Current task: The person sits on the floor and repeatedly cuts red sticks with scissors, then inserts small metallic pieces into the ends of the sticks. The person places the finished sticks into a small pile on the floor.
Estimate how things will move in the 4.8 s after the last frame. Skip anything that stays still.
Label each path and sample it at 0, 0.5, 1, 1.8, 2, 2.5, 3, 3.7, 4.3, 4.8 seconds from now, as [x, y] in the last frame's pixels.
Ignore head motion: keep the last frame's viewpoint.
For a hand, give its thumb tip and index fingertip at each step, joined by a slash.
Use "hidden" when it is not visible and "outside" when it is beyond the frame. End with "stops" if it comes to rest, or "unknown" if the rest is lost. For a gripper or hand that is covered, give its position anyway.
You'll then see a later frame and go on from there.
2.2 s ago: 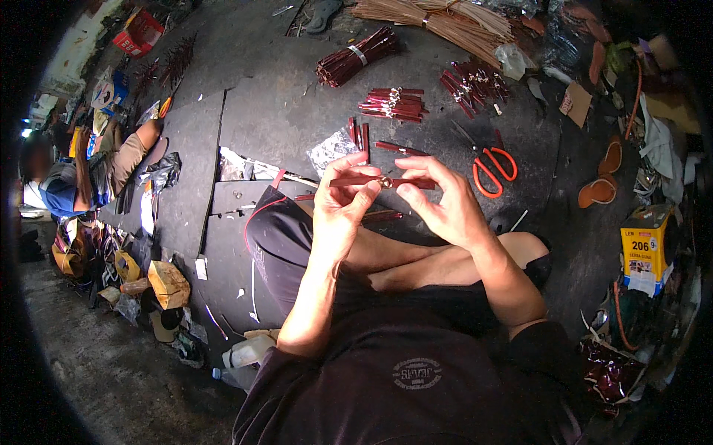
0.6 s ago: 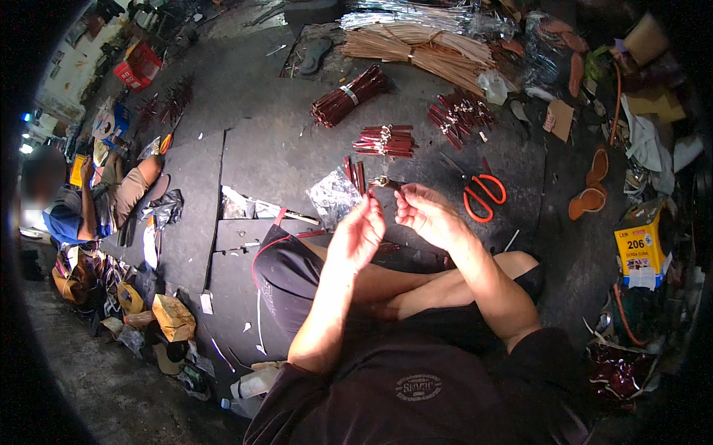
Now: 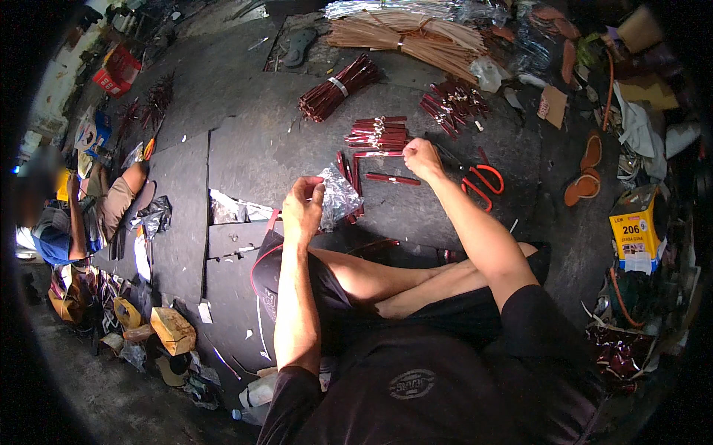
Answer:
glossy dark red stick: [356, 175] [356, 175] [356, 175] [356, 175] [356, 175] [337, 183] [343, 188] [388, 223] [416, 247] [393, 265]
left hand: [321, 186]/[319, 183] [328, 191]/[326, 186] [331, 197]/[329, 193] [336, 206]/[331, 202] [334, 200]/[328, 199] [332, 200]/[326, 199] [327, 200]/[322, 199] [337, 189]/[344, 188] [343, 200]/[354, 201] [298, 186]/[314, 176]
right hand: [405, 151]/[406, 150] [399, 149]/[401, 151] [398, 143]/[400, 147] [359, 192]/[367, 190] [343, 192]/[356, 184] [338, 194]/[343, 186] [337, 192]/[342, 190] [386, 205]/[384, 198] [373, 228]/[376, 225] [393, 238]/[397, 237]

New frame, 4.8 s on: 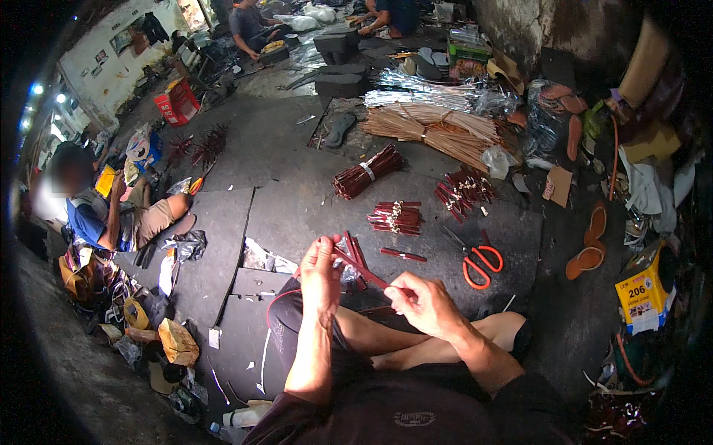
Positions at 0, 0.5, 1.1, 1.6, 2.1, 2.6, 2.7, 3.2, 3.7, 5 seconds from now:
glossy dark red stick: [363, 270] [363, 273] [371, 272] [372, 258] [369, 256] [377, 267] [377, 268] [373, 263] [385, 268] [398, 260]
left hand: [324, 242]/[337, 238] [377, 273]/[383, 275] [360, 262]/[369, 266] [350, 250]/[353, 241] [345, 250]/[349, 240] [381, 269]/[374, 248] [380, 269]/[372, 250] [366, 260]/[361, 247] [379, 270]/[376, 259] [393, 284]/[391, 266]
right hand: [389, 292]/[394, 293] [395, 287]/[400, 287] [404, 286]/[409, 283] [412, 272]/[413, 261] [409, 269]/[411, 255] [394, 272]/[397, 274] [392, 273]/[396, 275] [410, 261]/[399, 261] [398, 274]/[397, 275] [423, 264]/[422, 265]

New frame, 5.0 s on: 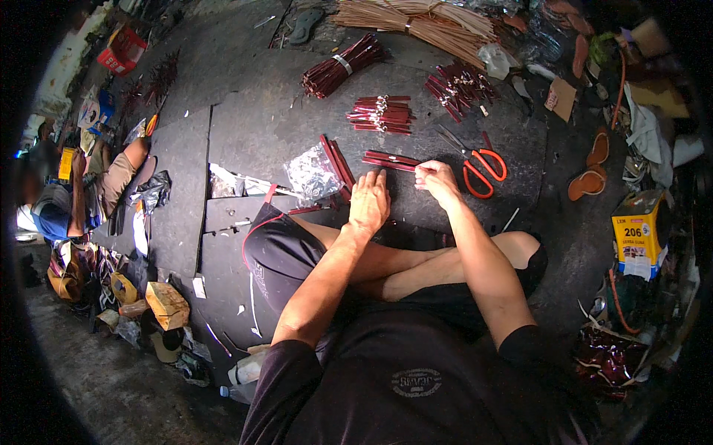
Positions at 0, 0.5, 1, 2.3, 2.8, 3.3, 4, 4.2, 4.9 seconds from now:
orange-handled scissors: [475, 162] [475, 162] [475, 162] [432, 193] [426, 190] [426, 190] [425, 178] [423, 172] [416, 172]
right hand: [417, 168]/[416, 169] [414, 168]/[415, 169] [448, 139]/[453, 141] [447, 154]/[423, 213] [440, 151]/[418, 209] [437, 152]/[418, 210] [429, 137]/[420, 204] [425, 127]/[421, 201] [408, 135]/[419, 201]

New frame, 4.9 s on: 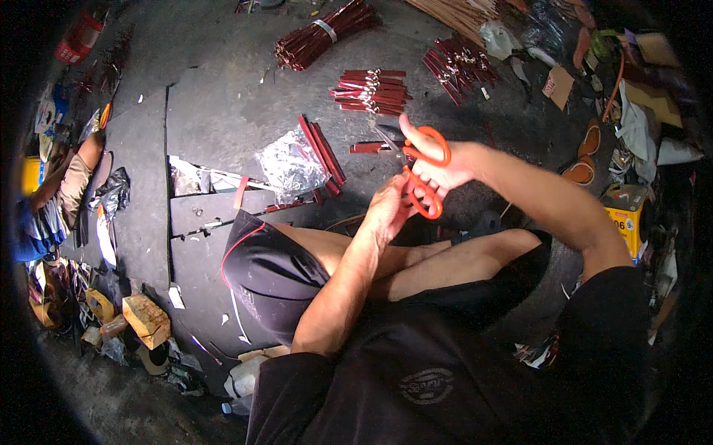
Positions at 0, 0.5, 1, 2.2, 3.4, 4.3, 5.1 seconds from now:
glossy dark red stick: [385, 159] [389, 164] [391, 160] [392, 160] [385, 164] [242, 140] [279, 135]
red stick with white mark: [380, 146] [391, 149] [396, 143] stops
orange-handled scissors: [414, 162] [439, 201] [452, 216] [442, 196] [446, 206] [476, 163] [476, 163]
left hand: [402, 173]/[413, 176] [379, 159]/[373, 161] [373, 155]/[369, 159] [374, 157]/[370, 162] [393, 176]/[383, 180] [246, 131]/[255, 143] [280, 127]/[288, 134]
right hand: [410, 121]/[417, 195] [448, 166]/[430, 222] [466, 177]/[437, 235] [451, 157]/[432, 220] [451, 165]/[431, 227] [376, 168]/[376, 159] [311, 152]/[314, 144]

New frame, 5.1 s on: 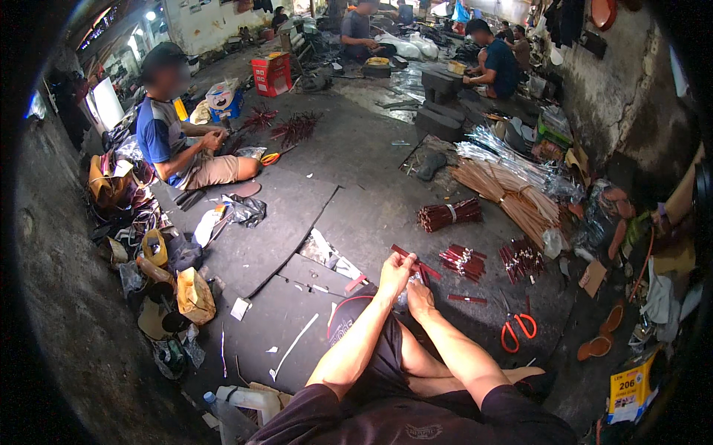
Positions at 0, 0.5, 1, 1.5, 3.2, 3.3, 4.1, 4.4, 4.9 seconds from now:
glossy dark red stick: [410, 258] [411, 260] [402, 261] [395, 256] [474, 331] [475, 332] [483, 323] stops
left hand: [414, 253]/[413, 261] [415, 256]/[414, 262] [408, 257]/[406, 264] [393, 250]/[395, 252] [481, 304]/[487, 306] [481, 304]/[487, 306] [489, 304]/[498, 312] [488, 301]/[496, 308] [485, 301]/[493, 305]
right hand: [408, 286]/[411, 284] [403, 286]/[407, 281] [399, 284]/[401, 281] [405, 283]/[406, 282] [489, 331]/[500, 307] [489, 331]/[500, 307] [507, 322]/[511, 311] [504, 317]/[508, 306] [519, 310]/[519, 297]

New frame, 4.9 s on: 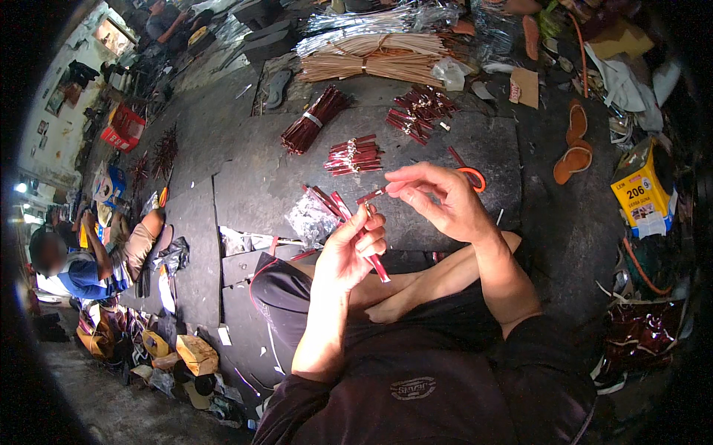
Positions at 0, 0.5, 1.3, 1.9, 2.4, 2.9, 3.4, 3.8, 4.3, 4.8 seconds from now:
glossy dark red stick: [361, 237] [359, 232] [331, 210] [339, 202] [347, 206] [351, 212] [349, 212] [356, 211] [364, 218] [363, 216]
left hand: [356, 210]/[370, 209] [364, 206]/[371, 209] [324, 198]/[328, 182] [323, 205]/[336, 194] [330, 211]/[343, 201] [359, 219]/[352, 203] [362, 223]/[340, 210] [362, 228]/[341, 214] [361, 233]/[344, 218] [359, 227]/[346, 213]
right hand: [401, 200]/[392, 184] [386, 210]/[379, 195] [374, 222]/[369, 217] [371, 219]/[367, 213] [378, 215]/[372, 211] [374, 218]/[372, 209] [371, 219]/[371, 209] stops

